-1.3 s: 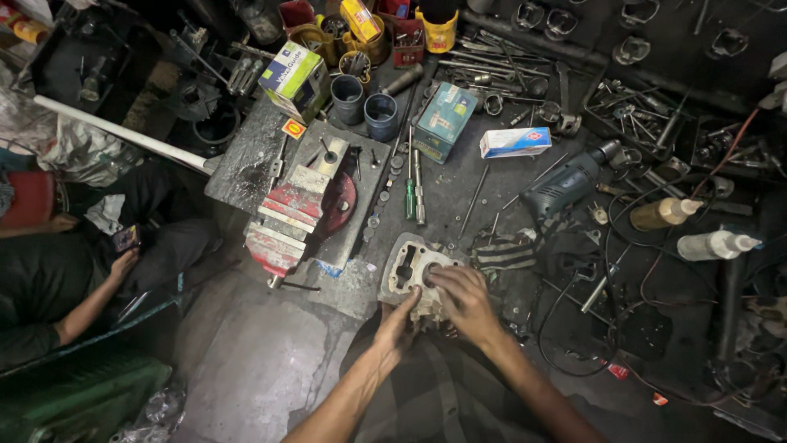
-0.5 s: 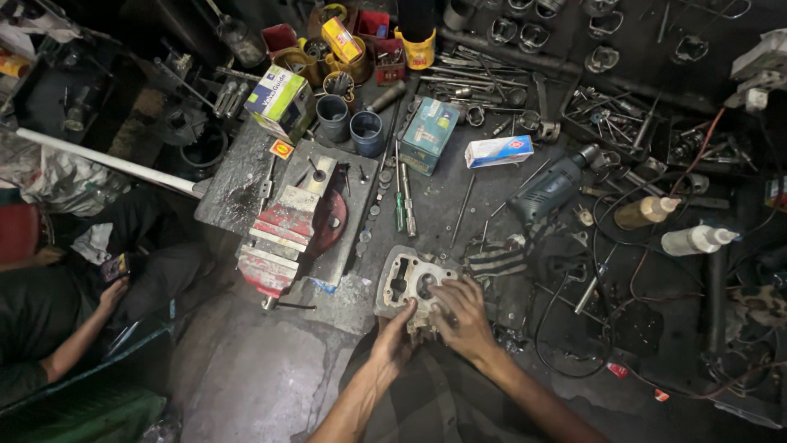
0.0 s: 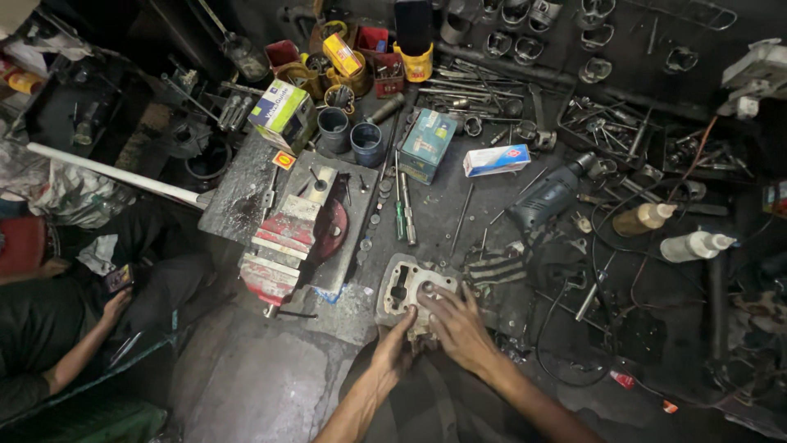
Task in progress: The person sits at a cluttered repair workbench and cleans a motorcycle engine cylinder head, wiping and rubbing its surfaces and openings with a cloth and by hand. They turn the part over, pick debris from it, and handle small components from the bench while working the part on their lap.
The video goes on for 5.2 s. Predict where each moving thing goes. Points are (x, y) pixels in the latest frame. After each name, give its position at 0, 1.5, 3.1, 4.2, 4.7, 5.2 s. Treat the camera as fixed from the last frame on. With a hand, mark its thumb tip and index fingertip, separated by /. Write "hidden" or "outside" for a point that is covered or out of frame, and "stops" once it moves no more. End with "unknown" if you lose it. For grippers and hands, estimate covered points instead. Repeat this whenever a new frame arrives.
striped cleaning cloth: (497, 268) (497, 268) (497, 268) (497, 268) (497, 268) (519, 323)
left hand: (412, 309)/(416, 302) (413, 313)/(401, 305) (413, 312)/(414, 310) (376, 290)/(377, 283) (430, 294)/(413, 261) (484, 303)/(482, 313)
right hand: (432, 321)/(422, 295) (433, 320)/(427, 299) (622, 181)/(653, 156) (387, 197)/(388, 190) (553, 278)/(569, 263) (540, 347)/(573, 305)

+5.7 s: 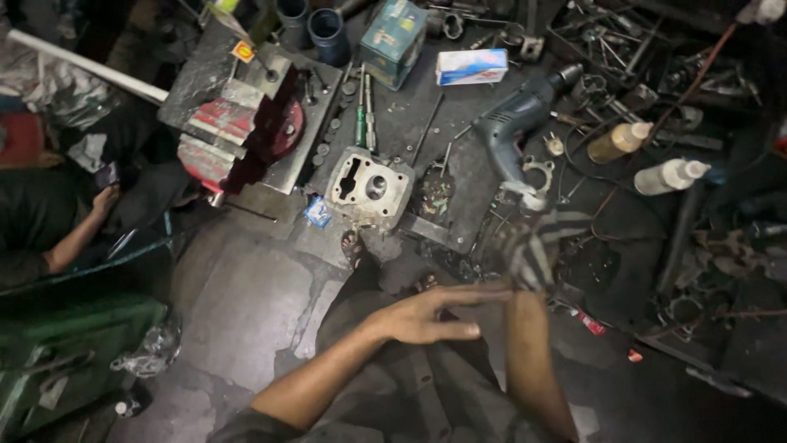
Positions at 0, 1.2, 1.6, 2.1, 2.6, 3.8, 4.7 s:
aluminium engine cylinder head: (369, 191) (375, 192) (357, 202) (352, 231) (384, 230) (386, 234) (396, 200)
striped cleaning cloth: (537, 246) (551, 160) stops
left hand: (478, 334)/(507, 295) (412, 225)/(394, 159) (319, 170)/(366, 160) (316, 194)/(372, 183) (317, 200)/(373, 191) (329, 210)/(380, 206) (320, 211)/(375, 220)
right hand: (536, 233)/(544, 211) (479, 207)/(475, 196) (472, 204)/(464, 199) (440, 199)/(432, 198) (449, 191)/(434, 197) (439, 214)/(424, 202) (426, 193)/(431, 176)

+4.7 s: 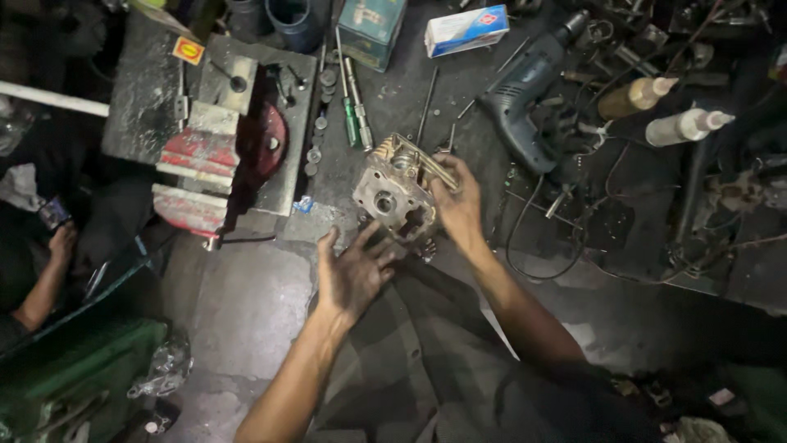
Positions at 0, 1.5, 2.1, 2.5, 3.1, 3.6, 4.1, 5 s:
striped cleaning cloth: (568, 129) (568, 129) (568, 129) (568, 129) (544, 153) (483, 223) (372, 214) (302, 264)
small brass-handled scraper knife: (427, 161) hidden hidden (664, 69) hidden hidden hidden (419, 272)
left hand: (329, 228)/(385, 219) (428, 163)/(430, 167) (384, 231)/(390, 230) (358, 259)/(367, 257) (432, 220)/(439, 197) (473, 227)/(468, 217) (336, 200)/(345, 186) (295, 281)/(299, 273)
right hand: (432, 178)/(434, 159) (549, 166)/(544, 157) (584, 88)/(583, 81) (631, 70)/(633, 65) (533, 182)/(534, 169) (501, 251)/(509, 233) (469, 302)/(478, 287) (414, 289)/(422, 274)

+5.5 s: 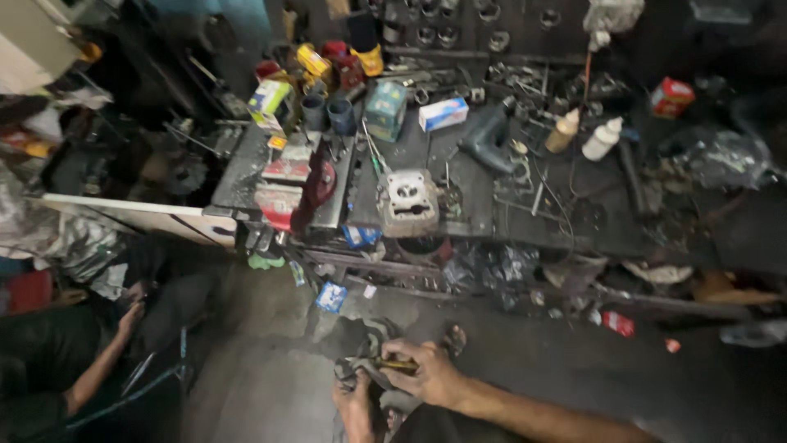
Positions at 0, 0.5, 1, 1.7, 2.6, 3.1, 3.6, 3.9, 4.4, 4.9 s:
striped cleaning cloth: (369, 363) (315, 378) (390, 348) (481, 229) (550, 171) stops
small brass-handled scraper knife: (393, 364) (401, 379) (427, 310) (503, 252) (470, 231) (454, 221) (442, 235) (433, 227) stops
left hand: (362, 366)/(360, 354) (294, 388)/(303, 372) (374, 354)/(353, 338) (470, 250)/(478, 221) (386, 215)/(394, 204) (412, 188)/(413, 181) (385, 199)/(382, 193) (406, 228)/(387, 187) (408, 238)/(393, 196) (407, 237)/(395, 196)
right hand: (386, 375)/(381, 352) (401, 392)/(403, 378) (419, 323)/(412, 309) (491, 245)/(481, 239) (496, 212)/(500, 196) (449, 229)/(450, 222) (436, 236)/(442, 232) (428, 228)/(429, 222) stops

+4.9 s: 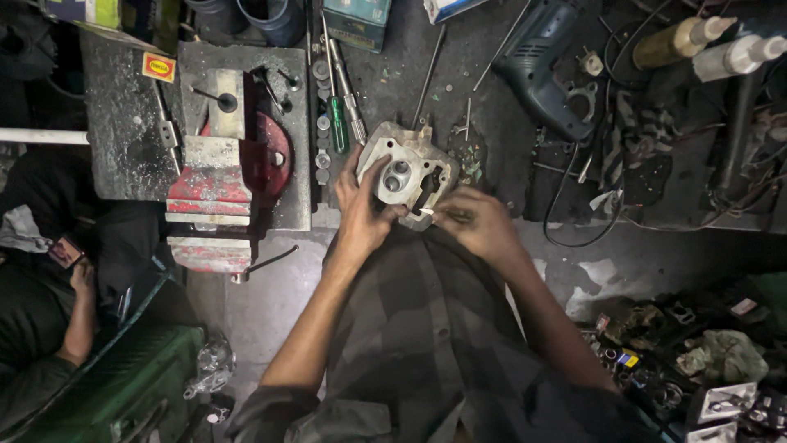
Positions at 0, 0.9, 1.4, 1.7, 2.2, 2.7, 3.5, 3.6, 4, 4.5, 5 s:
small brass-handled scraper knife: (445, 214) (459, 195) (467, 182) (474, 163) (474, 157) (463, 183) (468, 175) (467, 183) (467, 176) (481, 153) (443, 202)
left hand: (406, 212)/(385, 155) (403, 213)/(386, 162) (404, 212)/(386, 161) (403, 211)/(386, 162) (403, 213)/(387, 161) (402, 214)/(387, 160) (403, 213)/(386, 158) (405, 214)/(386, 158) (404, 213)/(386, 157) (403, 212)/(383, 155) (398, 213)/(351, 147)
right hand: (441, 212)/(441, 202) (449, 204)/(448, 193) (460, 183)/(459, 173) (463, 174)/(463, 163) (461, 174)/(459, 166) (453, 192)/(451, 181) (454, 194)/(455, 184) (457, 187)/(456, 178) (457, 186)/(457, 174) (473, 166)/(475, 154) (431, 209)/(430, 197)

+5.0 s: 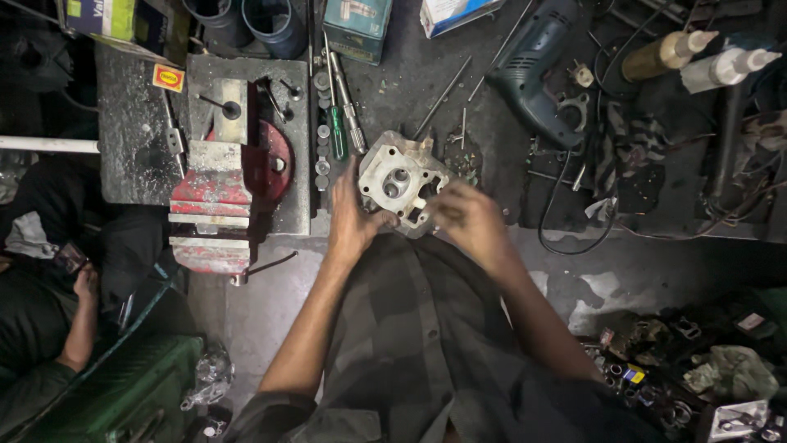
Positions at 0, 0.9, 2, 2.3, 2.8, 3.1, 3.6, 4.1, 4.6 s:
aluminium engine cylinder head: (402, 185) (404, 187) (403, 185) (403, 184) (404, 190) (412, 175) (416, 173) (396, 205) (394, 202)
small brass-handled scraper knife: (439, 209) (444, 198) (441, 181) (444, 177) (471, 160) (468, 176) (462, 146) (461, 196) (463, 194)
left hand: (395, 221)/(351, 156) (396, 221)/(360, 159) (396, 218)/(361, 152) (390, 216)/(354, 150) (379, 211)/(371, 153) (390, 158)/(412, 113) (401, 226)/(371, 173) (346, 222)/(352, 165) (367, 176)/(357, 151)
right hand: (428, 216)/(427, 205) (434, 209)/(434, 196) (431, 190)/(432, 178) (433, 188)/(436, 174) (462, 165)/(465, 153) (458, 178)/(462, 165) (444, 153)/(450, 128) (444, 203)/(443, 188) (461, 194)/(463, 189)

